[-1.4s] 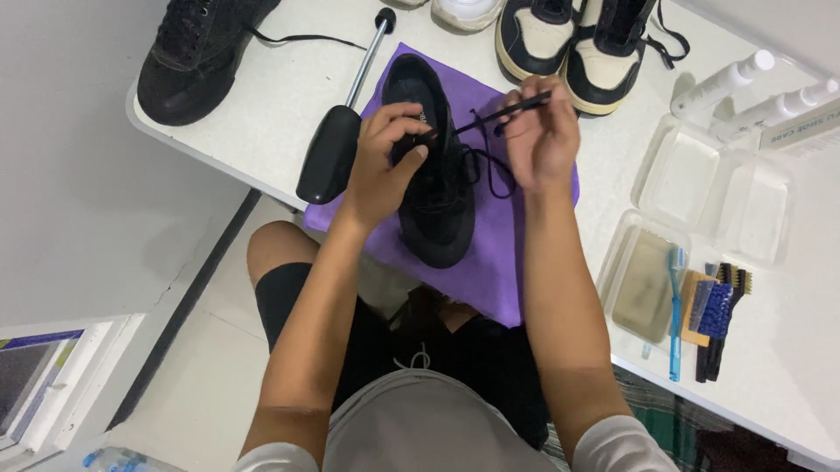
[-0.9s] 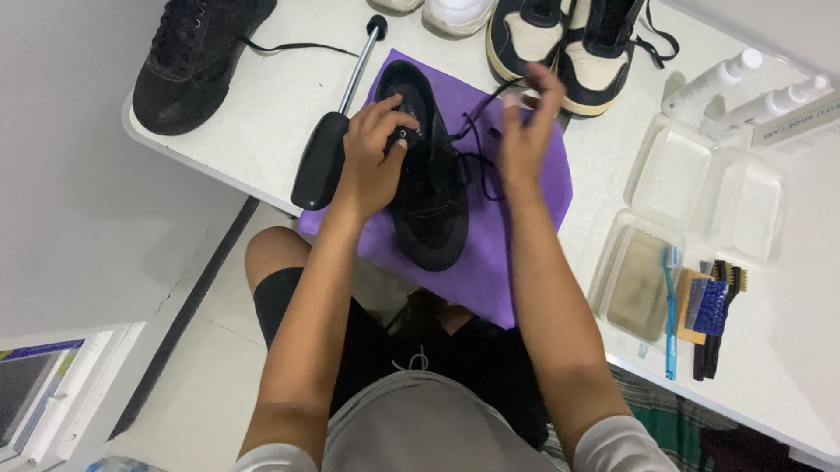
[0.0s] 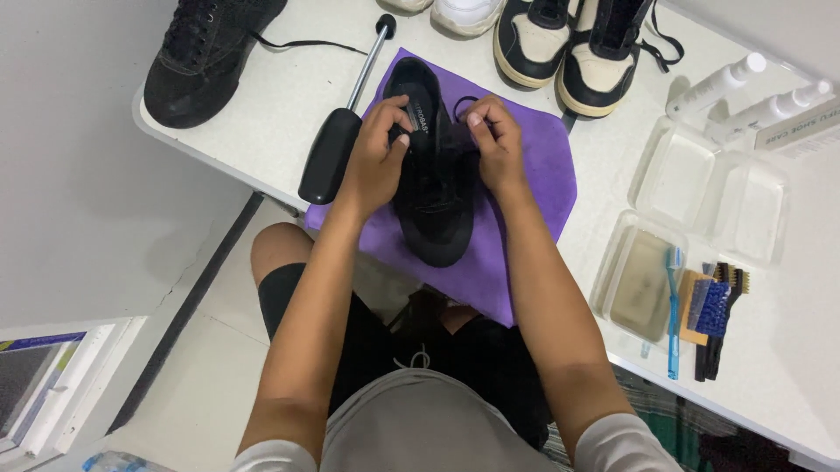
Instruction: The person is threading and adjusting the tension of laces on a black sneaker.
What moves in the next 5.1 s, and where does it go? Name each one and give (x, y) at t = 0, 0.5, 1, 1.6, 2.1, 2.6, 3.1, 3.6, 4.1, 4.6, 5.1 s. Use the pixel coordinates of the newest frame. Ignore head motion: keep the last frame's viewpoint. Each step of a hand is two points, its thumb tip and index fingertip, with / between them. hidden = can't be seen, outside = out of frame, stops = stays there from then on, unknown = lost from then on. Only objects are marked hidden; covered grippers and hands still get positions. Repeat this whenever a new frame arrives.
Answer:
black shoelace: (459, 134) (451, 141) (455, 142) (451, 140) (378, 130) (304, 128) (293, 127) (365, 170) (343, 165) (354, 171) (385, 185)
left hand: (402, 136)/(409, 133) (403, 136)/(410, 135) (453, 162)/(439, 143) (421, 127)/(419, 122) (264, 85)/(296, 105) (152, 89)/(213, 82) (145, 118)/(183, 85) (231, 128)/(275, 104) (325, 111)/(353, 98) (346, 113)/(371, 119) (367, 120)/(381, 124)
right hand: (470, 112)/(470, 127) (442, 139)/(449, 152) (460, 133)/(465, 150) (483, 124)/(477, 155) (457, 134)/(440, 139) (433, 136)/(425, 139) (431, 128)/(426, 130) (384, 148)/(376, 119) (346, 198)/(341, 181) (356, 215)/(352, 221) (363, 201)/(369, 199)

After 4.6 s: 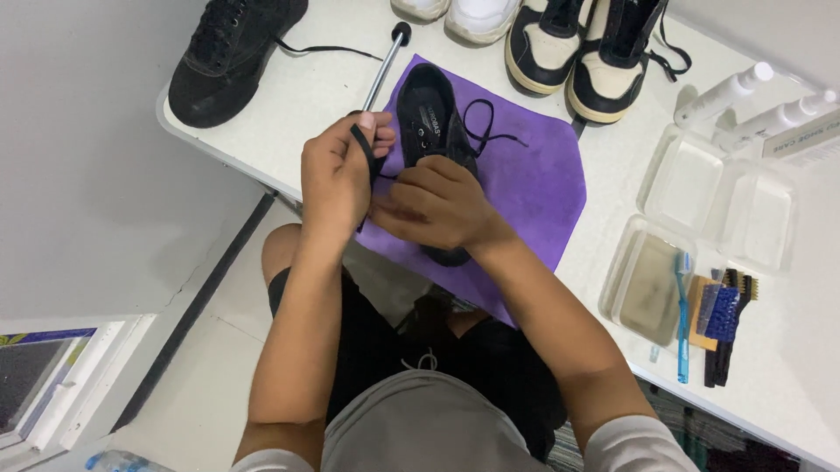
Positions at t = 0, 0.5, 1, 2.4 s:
black shoelace: (374, 168) (403, 183) (501, 152) (431, 140)
left hand: (368, 113)/(391, 120) (387, 120)/(399, 125) (417, 155)/(425, 131) (408, 140)/(417, 133)
right hand: (377, 210)/(372, 216) (383, 196)/(389, 194) (609, 111)/(583, 114) (441, 128)/(439, 144)

